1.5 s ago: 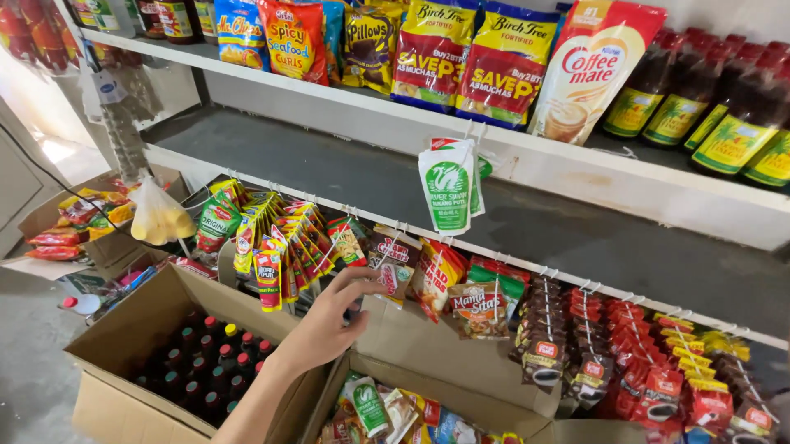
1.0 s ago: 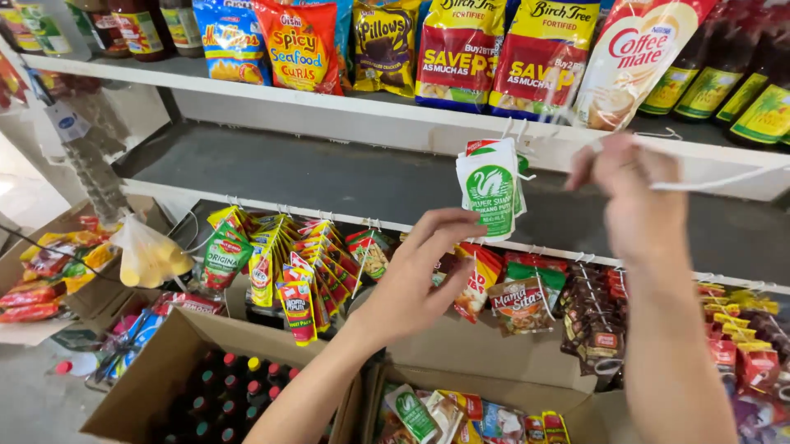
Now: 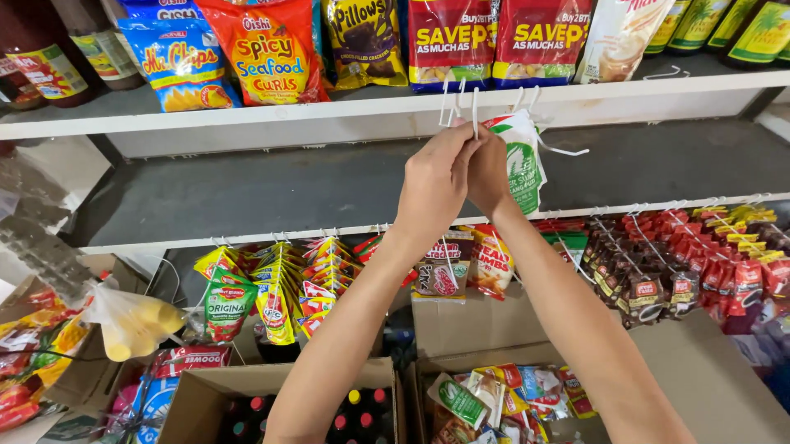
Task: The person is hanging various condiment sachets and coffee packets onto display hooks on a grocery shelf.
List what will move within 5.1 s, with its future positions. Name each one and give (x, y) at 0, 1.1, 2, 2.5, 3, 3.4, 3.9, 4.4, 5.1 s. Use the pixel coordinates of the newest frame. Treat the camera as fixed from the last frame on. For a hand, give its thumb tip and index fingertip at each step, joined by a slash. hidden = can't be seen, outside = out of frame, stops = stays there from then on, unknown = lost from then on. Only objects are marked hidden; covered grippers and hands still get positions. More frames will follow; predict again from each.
white wire display hook: (464, 113) (461, 133) (464, 131) (463, 132) (464, 125) (461, 130) (485, 153) stops
left hand: (473, 144)/(476, 130) (467, 193)/(478, 179) (469, 178)/(471, 167) (443, 104)/(453, 82) (458, 95)/(458, 84) (452, 100)/(454, 90) (455, 208)/(454, 208) (579, 269)/(570, 284) (688, 318)/(691, 307)
right hand: (449, 144)/(457, 148) (448, 154)/(456, 170) (466, 167)/(470, 133) (470, 159)/(466, 144) (470, 165)/(468, 137) (463, 176)/(465, 139) (494, 226)/(501, 196) (593, 244)/(595, 225) (761, 308)/(749, 298)

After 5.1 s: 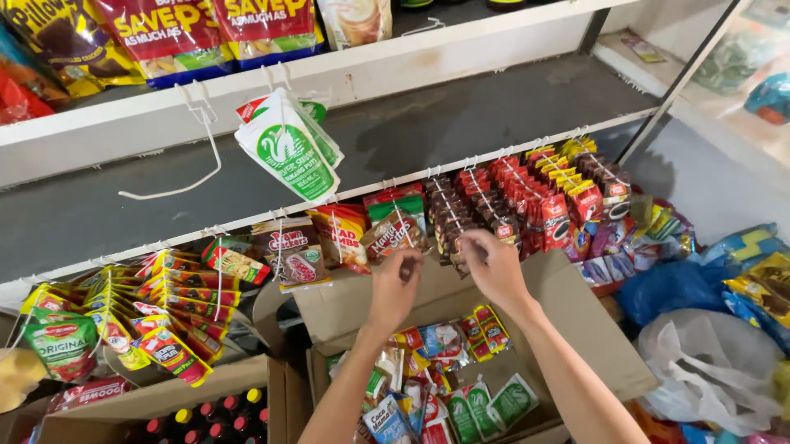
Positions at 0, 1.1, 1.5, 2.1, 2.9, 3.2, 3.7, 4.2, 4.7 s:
blue Coco Mama coconut milk pouch: (441, 342) (441, 342) (441, 342) (441, 342) (431, 337) (441, 358) (426, 358) (341, 350) (208, 317)
left hand: (418, 266)/(417, 257) (436, 374)/(438, 367) (431, 380)/(433, 373) (424, 385)/(420, 372) (427, 365)/(422, 363) (428, 339)/(434, 338) (410, 330)/(416, 331) (313, 331)/(324, 330) (141, 303)/(154, 291)
right hand: (465, 245)/(462, 237) (500, 345)/(498, 345) (502, 371)/(504, 371) (456, 370)/(458, 371) (445, 325)/(446, 324) (473, 355)/(471, 352) (463, 351)/(466, 352) (358, 325)/(360, 323) (189, 294)/(201, 299)

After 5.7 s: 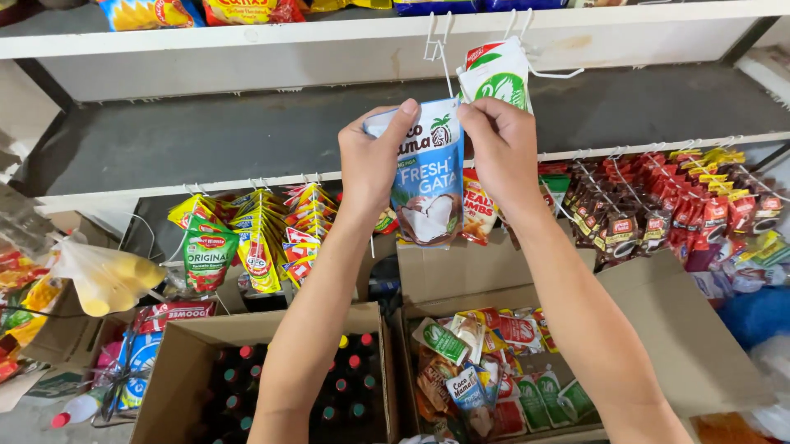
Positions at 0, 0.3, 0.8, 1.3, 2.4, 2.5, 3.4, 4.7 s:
blue Coco Mama coconut milk pouch: (423, 174) (420, 176) (428, 160) (428, 140) stops
blue Coco Mama coconut milk pouch: (470, 398) (470, 398) (470, 398) (470, 398) (470, 398) (470, 398) (470, 406) (469, 427)
left hand: (413, 106)/(417, 114) (409, 111)/(413, 119) (422, 113)/(419, 118) (421, 101)/(414, 105) (440, 246)/(432, 236) (457, 264)/(450, 255) (515, 404)/(510, 395) (478, 410)/(459, 397)
right hand: (463, 107)/(457, 125) (454, 114)/(448, 130) (453, 116)/(458, 126) (456, 100)/(458, 108) (524, 277)/(526, 271) (532, 308)/(534, 302) (566, 430)/(565, 430) (498, 398)/(498, 391)

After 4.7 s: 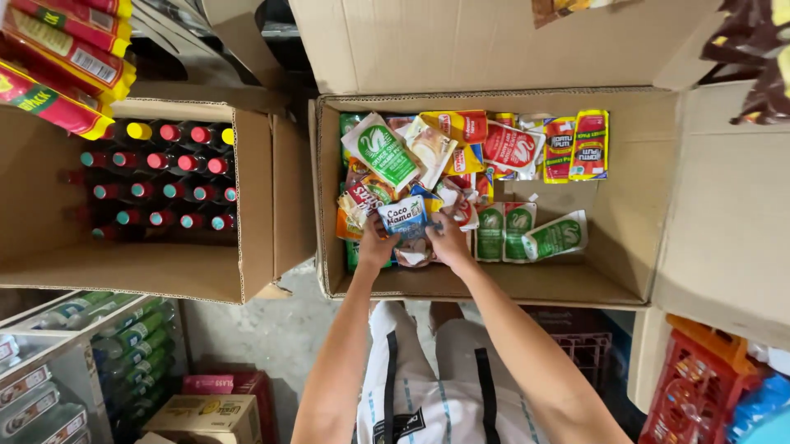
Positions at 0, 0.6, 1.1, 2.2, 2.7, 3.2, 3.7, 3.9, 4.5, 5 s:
blue Coco Mama coconut milk pouch: (406, 224) (408, 240) (387, 242) outside hidden hidden hidden hidden hidden hidden
left hand: (399, 234)/(381, 213) (401, 236)/(386, 227) (371, 247)/(375, 239) unknown
right hand: (427, 226)/(432, 215) (426, 246)/(429, 246) (411, 248)/(412, 247) unknown

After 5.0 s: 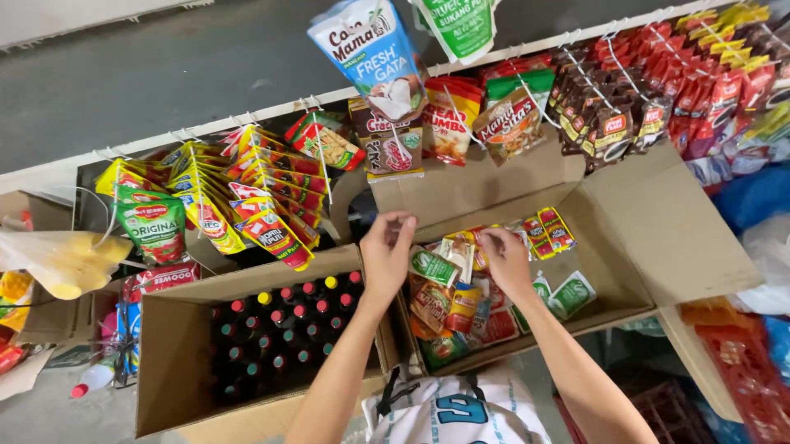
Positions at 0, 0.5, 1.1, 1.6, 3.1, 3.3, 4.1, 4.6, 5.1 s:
blue Coco Mama coconut milk pouch: (481, 308) (481, 308) (481, 308) (491, 299) (525, 290) (508, 280) (434, 238) (361, 153) (348, 127)
left hand: (413, 221)/(410, 216) (476, 302)/(472, 299) (484, 324)/(484, 322) (486, 334)/(480, 323) (526, 286)/(517, 279) (509, 277)/(501, 268) (427, 219)/(418, 206) (329, 88)/(321, 83) (310, 55)/(306, 56)
right hand: (484, 238)/(484, 233) (531, 312)/(529, 311) (510, 306)/(507, 307) (494, 321)/(492, 319) (550, 269)/(546, 254) (536, 257)/(532, 251) (450, 208)/(449, 187) (370, 99)/(363, 61) (350, 70)/(339, 38)

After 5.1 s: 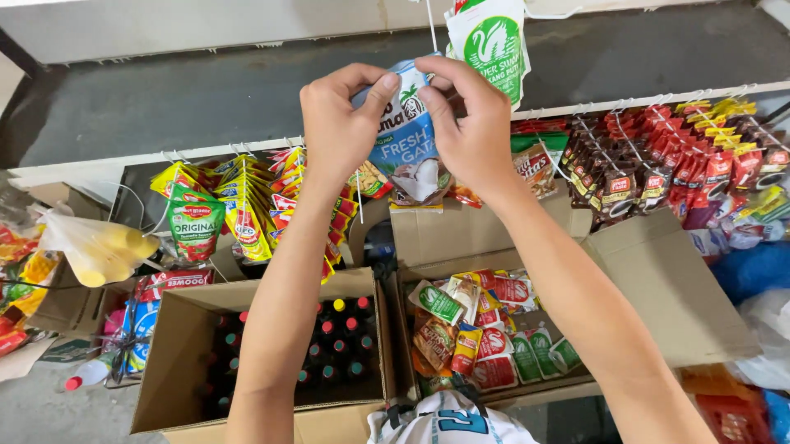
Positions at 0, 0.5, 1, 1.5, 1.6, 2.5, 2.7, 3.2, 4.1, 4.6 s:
blue Coco Mama coconut milk pouch: (406, 139) (415, 138) (429, 121) (424, 117) (419, 117) hidden hidden hidden hidden hidden
blue Coco Mama coconut milk pouch: hidden hidden hidden hidden hidden (472, 374) (472, 374) (472, 374) (473, 375) (496, 356)
left hand: (393, 75)/(387, 76) (407, 86)/(403, 86) (426, 71)/(409, 75) (417, 88)/(384, 83) (412, 116)/(376, 102) (473, 314)/(467, 296) (466, 346)/(463, 332) (464, 378)/(457, 370) (463, 361)/(458, 357) (462, 355)/(458, 351)
right hand: (423, 89)/(420, 63) (432, 97)/(432, 78) (444, 79)/(459, 61) (444, 88)/(472, 70) (446, 109)/(472, 91) (518, 299)/(524, 296) (510, 331)/(513, 329) (481, 371)/(480, 369) (480, 373)/(477, 370) (498, 363)/(496, 356)

